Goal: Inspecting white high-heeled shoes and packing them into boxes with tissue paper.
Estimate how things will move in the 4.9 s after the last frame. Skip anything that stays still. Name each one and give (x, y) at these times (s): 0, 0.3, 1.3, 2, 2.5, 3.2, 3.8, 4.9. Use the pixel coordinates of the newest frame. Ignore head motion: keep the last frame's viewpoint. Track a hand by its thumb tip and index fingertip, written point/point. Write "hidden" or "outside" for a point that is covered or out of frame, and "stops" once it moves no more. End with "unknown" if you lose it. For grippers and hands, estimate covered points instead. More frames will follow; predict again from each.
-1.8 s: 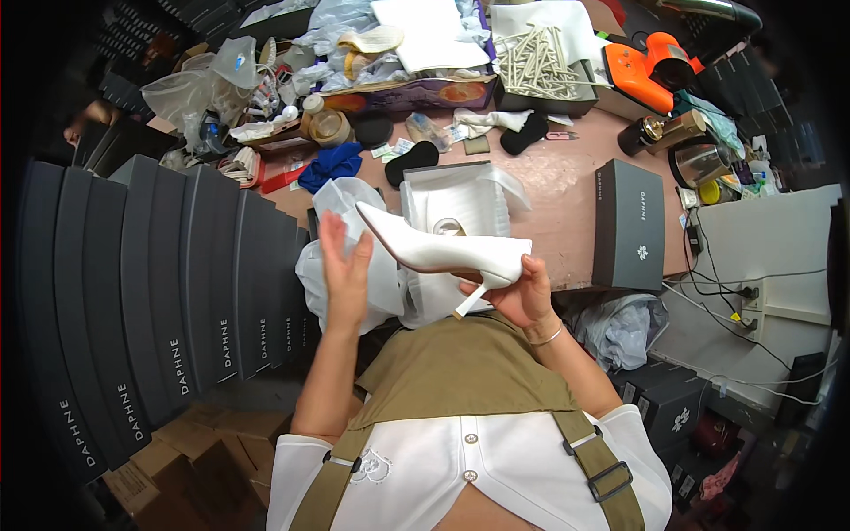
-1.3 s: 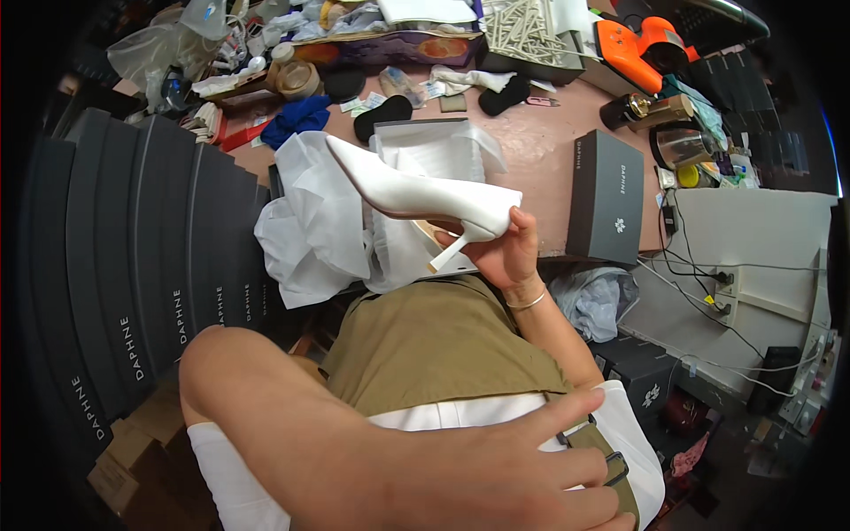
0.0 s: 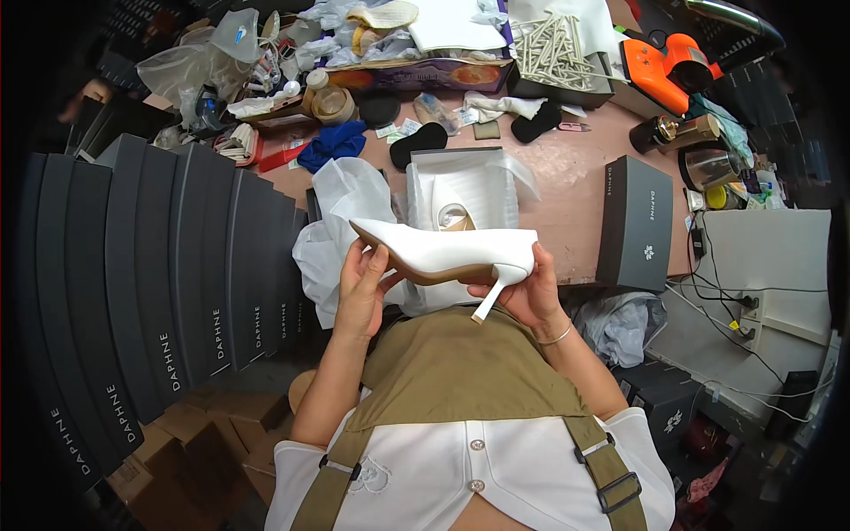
white high-heeled shoe: (445, 252) (443, 253) (440, 268) (499, 243) (554, 232) (497, 238) (493, 233) (507, 252)
white high-heeled shoe: (454, 215) (454, 215) (454, 215) (454, 215) (457, 228) (440, 239) (439, 237) (446, 252)
left hand: (379, 247)/(380, 230) (377, 248)/(375, 234) (378, 272)/(378, 195) (446, 230)/(442, 204) (455, 263)/(450, 243) (422, 281)/(417, 256) (427, 276)/(418, 252) (420, 216)/(448, 217)
right hand: (539, 237)/(487, 235) (536, 238)/(483, 238) (513, 330)/(495, 258) (506, 295)/(499, 267) (544, 282)/(544, 257) (496, 292)/(495, 265) (494, 285)/(492, 264) (534, 210)/(499, 217)

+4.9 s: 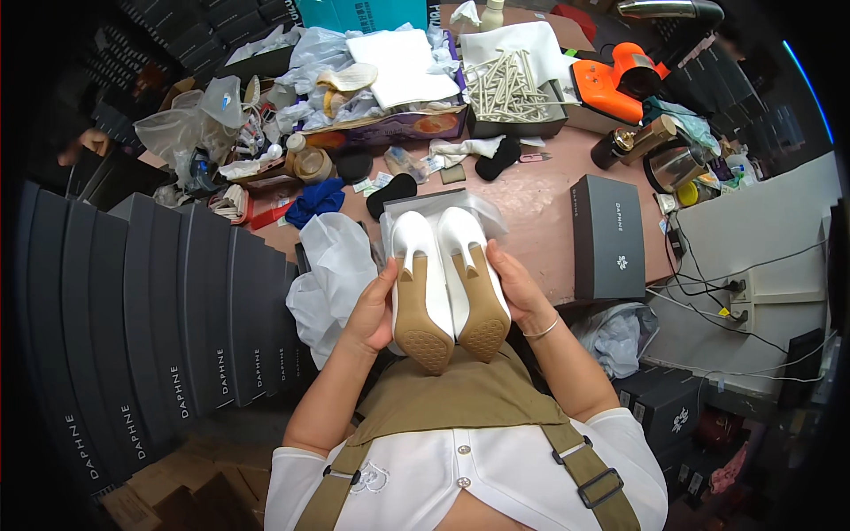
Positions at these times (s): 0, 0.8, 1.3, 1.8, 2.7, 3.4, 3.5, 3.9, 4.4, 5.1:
white high-heeled shoe: (471, 281) (530, 226) stops
white high-heeled shoe: (420, 289) (433, 287) (450, 275) (455, 263) (445, 243) (424, 254) (436, 254) (421, 274) (436, 269) hidden
white tissue shoe bag: (339, 265) (339, 265) (347, 266) (379, 209) (431, 235) (431, 242) (438, 241) (424, 275) (437, 269) hidden
left hand: (390, 259)/(416, 257) (432, 313)/(420, 304) (310, 223)/(296, 217) (344, 236)/(336, 234) (452, 317)/(467, 301) (386, 302)/(352, 269) (402, 312)/(376, 275) (398, 341)/(397, 356) (405, 332)/(405, 328) (424, 292)/(411, 262)
right hand: (492, 240)/(463, 252) (478, 245)/(456, 208) (484, 313)/(463, 292) (537, 272)/(480, 275) (439, 273)/(438, 242) (431, 282)/(449, 235) (430, 276)/(446, 233) (433, 302)/(425, 266) (447, 301)/(441, 265) (506, 253)/(532, 226)

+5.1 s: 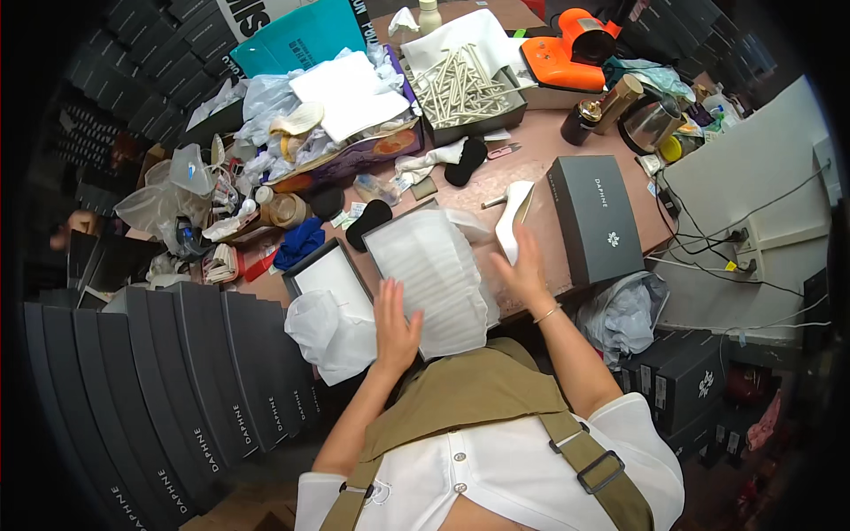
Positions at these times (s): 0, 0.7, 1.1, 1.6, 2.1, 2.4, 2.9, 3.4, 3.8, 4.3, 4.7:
white high-heeled shoe: (513, 216) (416, 308) (416, 307) (423, 308) (429, 309) (432, 310) (417, 279) (390, 278) (408, 300) (435, 260) (422, 268)
white tissue shoe bag: (327, 333) (327, 333) (334, 332) (334, 277) (344, 273) (343, 272) (396, 283) (381, 265) (401, 299) (430, 259) (416, 268)
white ribbed foam sheet: (432, 281) (377, 313) stops
left hand: (418, 311)/(400, 284) (406, 311)/(413, 282) (319, 317)/(310, 312) (347, 333)/(356, 318) (379, 306)/(330, 291) (372, 307)/(362, 284) (429, 351)/(432, 330) (364, 327)/(378, 309) (366, 309)/(338, 266) (471, 291)/(437, 256) (454, 286)/(424, 255)
right hand: (496, 256)/(517, 224) (453, 323)/(424, 279) (466, 351)/(437, 311) (455, 304)/(433, 302) (456, 287)/(435, 312) (465, 291)/(440, 315) (428, 282)/(413, 271) (404, 336)/(393, 320) (481, 321)/(469, 272) (494, 225)/(499, 211) (482, 190)/(470, 194)

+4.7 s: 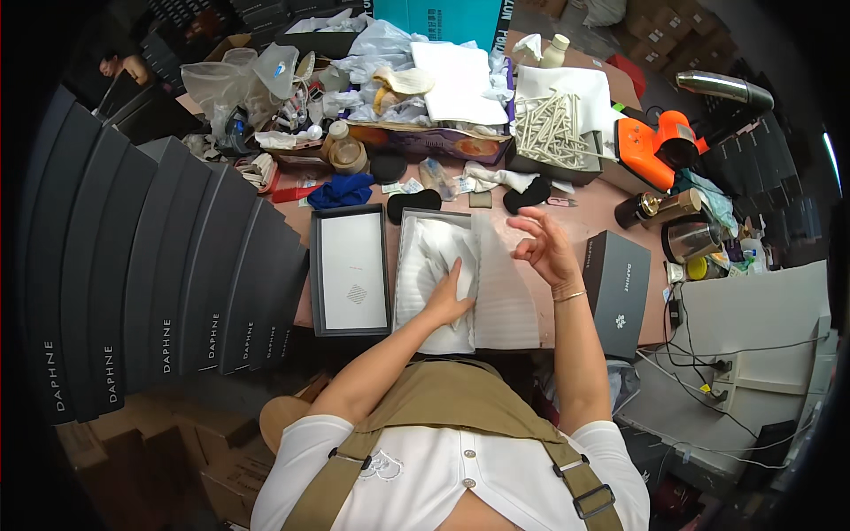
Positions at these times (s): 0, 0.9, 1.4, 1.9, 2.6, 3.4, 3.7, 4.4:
gray shoebox base: (436, 281) (436, 281) (436, 285) (547, 286) (618, 301) stops
gray DAPHNE shoebox lid: (351, 269) (464, 251) (436, 274) (550, 275) (643, 305) stops
gray shoebox base: hidden hidden hidden hidden hidden (420, 330) (432, 296) (418, 267)
gray DAPHNE shoebox lid: hidden hidden hidden hidden hidden (413, 326) (430, 294) (332, 293)
left hand: (467, 297)/(453, 257) (394, 304)/(410, 301) (392, 295)/(384, 282) (486, 320)/(487, 300) (397, 369)/(387, 334) (331, 303)/(379, 281) (395, 308)/(403, 309) (331, 304)/(309, 269)
right hand: (540, 226)/(526, 224) (517, 266)/(488, 259) (466, 279)/(471, 281) (583, 304)/(581, 285) unknown

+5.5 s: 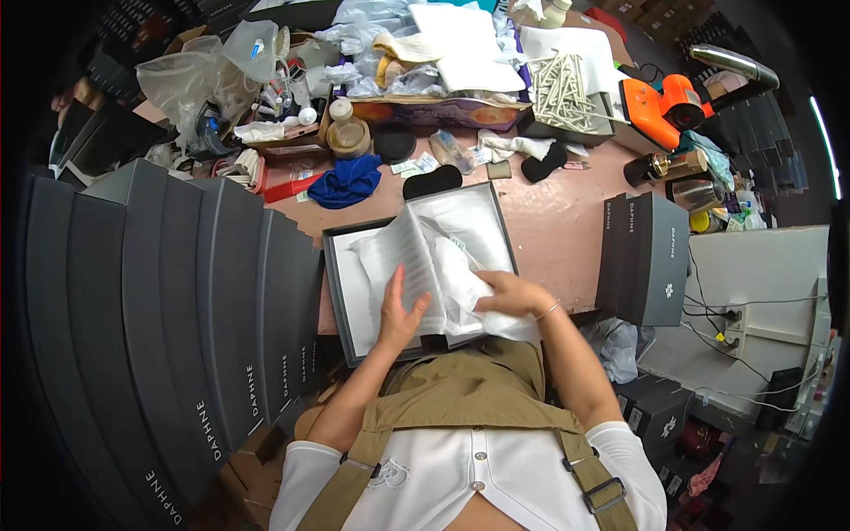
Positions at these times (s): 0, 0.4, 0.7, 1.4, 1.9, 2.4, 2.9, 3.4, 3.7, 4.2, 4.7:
white high-heeled shoe: (458, 279) (470, 255) (461, 262) (429, 301) (489, 298) (518, 265) (406, 281) (411, 262) (438, 293) (396, 290) (422, 328)
white tissue shoe bag: (461, 281) (470, 257) (462, 264) (445, 303) (445, 303) (359, 254) (398, 253) stops
white ribbed foam sheet: (398, 265) (395, 284) (360, 326) stops
white shoe support stick: hidden hidden hidden hidden hidden (529, 265) (419, 292) (567, 125) hidden hidden hidden
crumpled paper shoe stuffing: hidden hidden hidden hidden hidden (500, 253) (385, 258) (406, 234) (423, 250) (459, 277) hidden
left hand: (431, 296)/(402, 262) (408, 326)/(395, 286) (421, 301)/(416, 269) (362, 258)/(398, 251) (285, 305)/(315, 260) (328, 291)/(316, 271) (390, 275)/(412, 257) (371, 242)/(421, 246) (398, 267)/(440, 263) (364, 273)/(401, 272) (380, 300)/(411, 291)
right hand: (478, 303)/(472, 274) (485, 296)/(481, 260) (482, 309)/(473, 279) (493, 303)/(491, 276) (574, 295)/(538, 282) (566, 272)/(555, 265) (464, 327)/(449, 309) (551, 168)/(559, 159) (424, 270)/(426, 258) (457, 293)/(459, 292) (426, 323)/(425, 317)

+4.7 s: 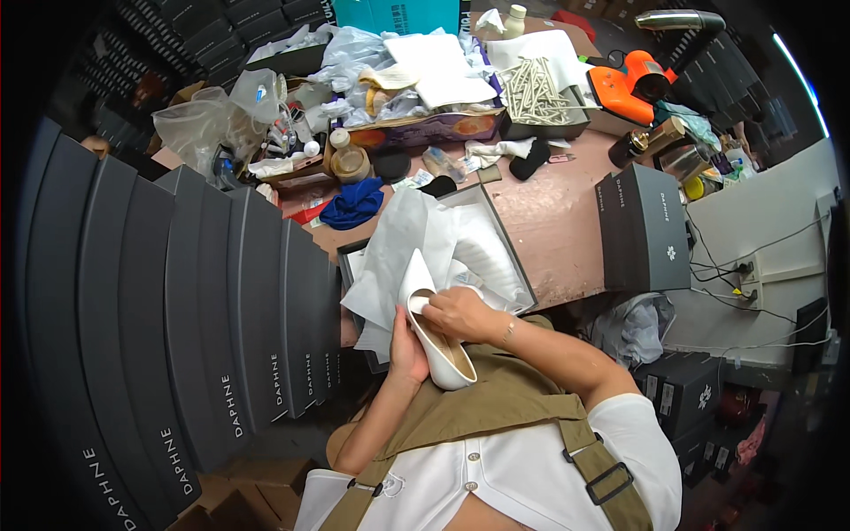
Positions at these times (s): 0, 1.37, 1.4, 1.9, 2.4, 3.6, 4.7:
white high-heeled shoe: (436, 325) (445, 349) (447, 350) (452, 361) (432, 345) (444, 333) (430, 336)
left hand: (393, 302)/(421, 293) (407, 280)/(419, 273) (408, 279)/(420, 273) (417, 285)/(432, 283) (391, 279)/(412, 270) (398, 309)/(434, 299) (406, 304)/(426, 298)
right hand: (437, 317)/(435, 312) (440, 337)/(435, 324) (434, 332)/(432, 322) (432, 330)/(440, 318) (443, 376)/(425, 353) (433, 330)/(435, 323) (437, 317)/(431, 302)

